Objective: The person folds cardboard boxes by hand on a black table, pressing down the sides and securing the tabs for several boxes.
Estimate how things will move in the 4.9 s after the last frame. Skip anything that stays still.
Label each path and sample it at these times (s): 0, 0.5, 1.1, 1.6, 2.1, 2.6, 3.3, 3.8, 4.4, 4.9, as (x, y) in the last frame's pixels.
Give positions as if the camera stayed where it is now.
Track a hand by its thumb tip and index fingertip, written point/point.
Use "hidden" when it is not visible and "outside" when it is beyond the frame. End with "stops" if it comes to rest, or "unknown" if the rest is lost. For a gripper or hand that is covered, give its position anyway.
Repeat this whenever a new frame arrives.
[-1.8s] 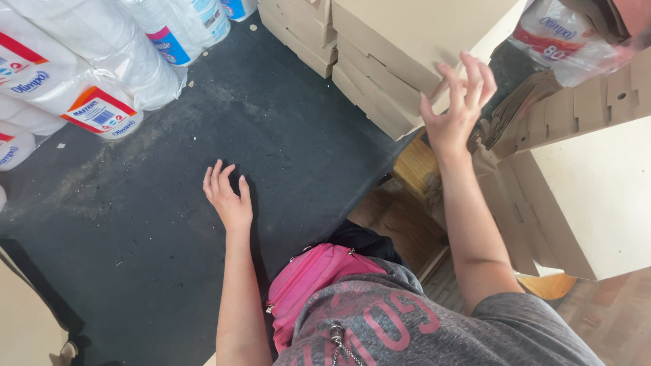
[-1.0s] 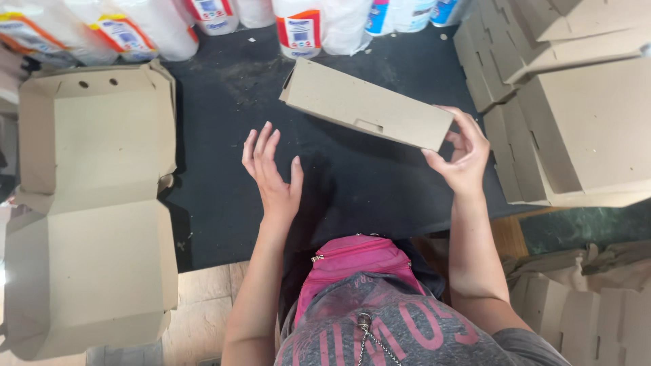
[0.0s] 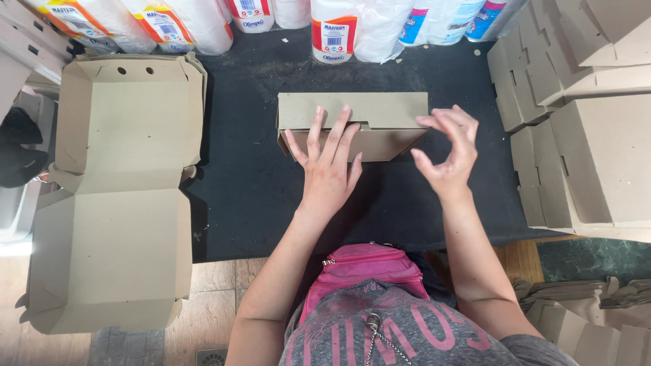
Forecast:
brown cardboard box with hinged lid: (354, 124) (352, 110) (348, 104) (347, 106) (347, 104) (348, 104) (347, 129) (375, 115) (362, 123) (358, 122)
left hand: (357, 151)/(359, 124) (330, 153)/(325, 126) (298, 143)/(294, 129) (302, 144)/(297, 133) (302, 143)/(297, 130) (292, 128)/(292, 140) (300, 210)/(301, 196) (271, 189)/(272, 186) (330, 176)/(331, 176) (326, 164)/(326, 168)
right hand: (409, 144)/(440, 102) (412, 133)/(401, 104) (409, 130)/(417, 122) (406, 124)/(407, 138) (466, 114)/(439, 131) (469, 117)/(441, 138) (402, 93)/(410, 94) (463, 97)/(453, 104) (419, 160)/(413, 157) (358, 194)/(351, 182)

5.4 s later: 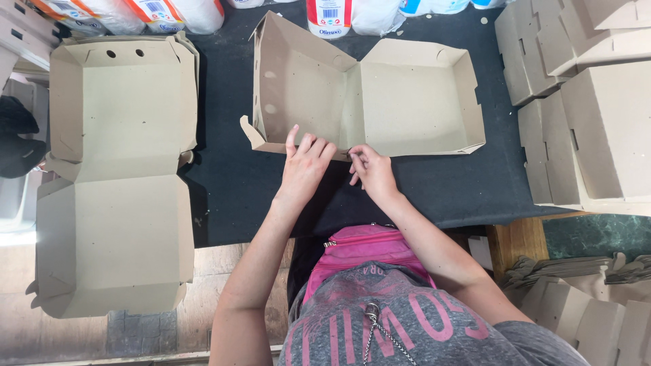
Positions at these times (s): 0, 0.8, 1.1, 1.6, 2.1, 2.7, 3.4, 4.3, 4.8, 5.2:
brown cardboard box with hinged lid: (358, 104) (349, 108) (324, 109) (304, 107) (307, 105) (310, 105) (316, 103) (307, 109) (315, 75) (313, 96)
left hand: (326, 150)/(327, 154) (305, 156)/(307, 156) (280, 159)/(282, 159) (346, 170)/(350, 166) (362, 169)/(365, 164) (381, 179)/(398, 158) (386, 149)/(389, 144) (355, 36)/(347, 44) outside (208, 126)/(230, 116)
right hand: (354, 157)/(349, 155) (368, 177)/(361, 165) (382, 170)/(373, 162) (369, 171)/(364, 160) (411, 163)/(410, 158) (406, 160)/(403, 159) (454, 158)/(443, 150) (460, 156)/(454, 145) (455, 157)/(454, 147) (380, 189)/(386, 166)

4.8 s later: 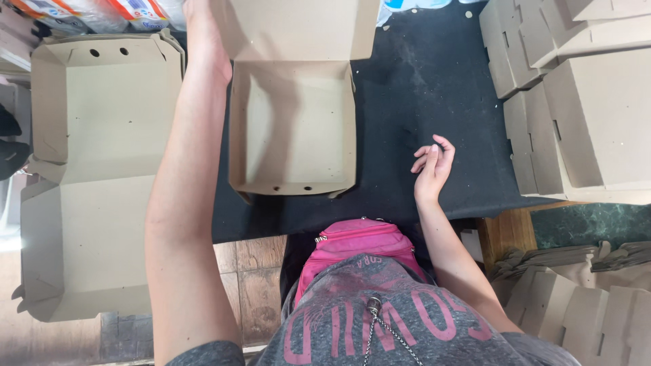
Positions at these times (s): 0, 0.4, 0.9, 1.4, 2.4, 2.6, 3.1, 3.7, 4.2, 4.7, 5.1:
brown cardboard box with hinged lid: (295, 66) (294, 88) (309, 94) (308, 97) (350, 104) (350, 103) (348, 104) (346, 108) (348, 107) (269, 149) (141, 183)
left hand: outside (187, 118)/(212, 109) (301, 158)/(301, 155) (319, 146)/(322, 148) (257, 167)/(256, 164) (246, 163)/(248, 162) (239, 168)/(243, 169) (222, 140)/(224, 129) (221, 140)/(219, 126) (133, 253)/(122, 240) (89, 352)/(74, 350)
right hand: (438, 147)/(437, 138) (364, 180)/(370, 157) (393, 153)/(391, 150) (397, 146)/(393, 144) (433, 150)/(430, 143) (373, 161)/(365, 152) (312, 196)/(302, 165) (354, 174)/(347, 161) (432, 156)/(426, 149) (397, 139)/(385, 139) (257, 106)/(247, 110)

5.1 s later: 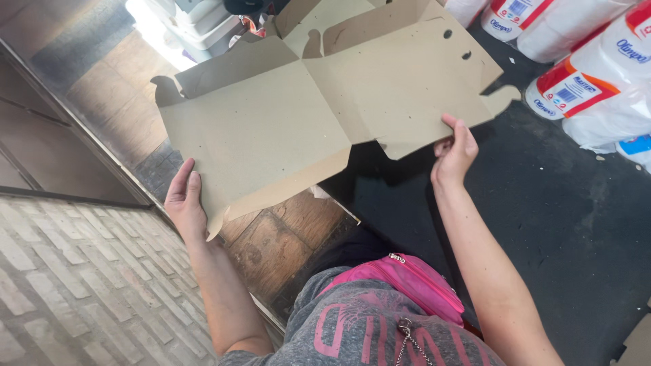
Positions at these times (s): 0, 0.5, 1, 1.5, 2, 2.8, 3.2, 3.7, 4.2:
brown cardboard box with hinged lid: (331, 100) (292, 92) (296, 84) (302, 83) (352, 80) stops
left hand: (197, 174)/(189, 162) (226, 187)/(216, 183) (229, 165)/(223, 157) (243, 165)/(232, 164) (248, 163)/(217, 153) (510, 260)/(531, 243) (505, 259)/(523, 245) (506, 256)/(524, 243) (500, 237)/(522, 219)
right hand: (462, 123)/(449, 119) (368, 114)/(378, 94) (311, 165)/(313, 133) (318, 184)/(305, 153) (407, 205)/(433, 166) outside outside outside outside

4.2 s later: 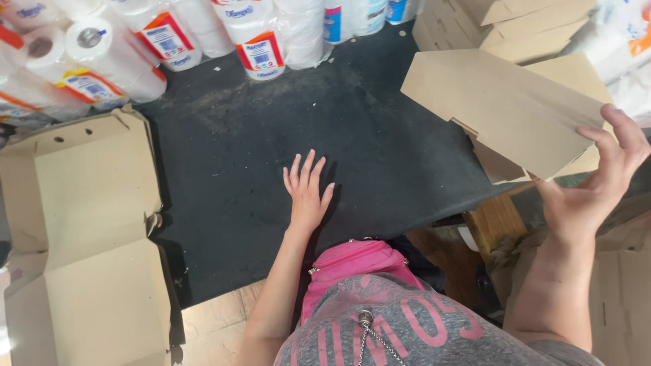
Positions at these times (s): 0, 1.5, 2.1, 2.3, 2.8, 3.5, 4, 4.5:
brown cardboard box with hinged lid: (507, 114) (297, 131) (287, 118) stops
left hand: (331, 184)/(324, 161) (301, 150)/(290, 133) (247, 165)/(236, 148) (237, 169)/(232, 149) (234, 171)/(243, 161) (242, 174)/(242, 162) (258, 156)/(258, 178) (241, 143)/(250, 175)
right hand: (535, 154)/(578, 130) (334, 153)/(346, 102) (347, 143)/(339, 116) (346, 144)/(345, 119) (349, 128)/(355, 135) (393, 104)/(378, 125) (392, 111)/(375, 133) (389, 111)/(374, 136)

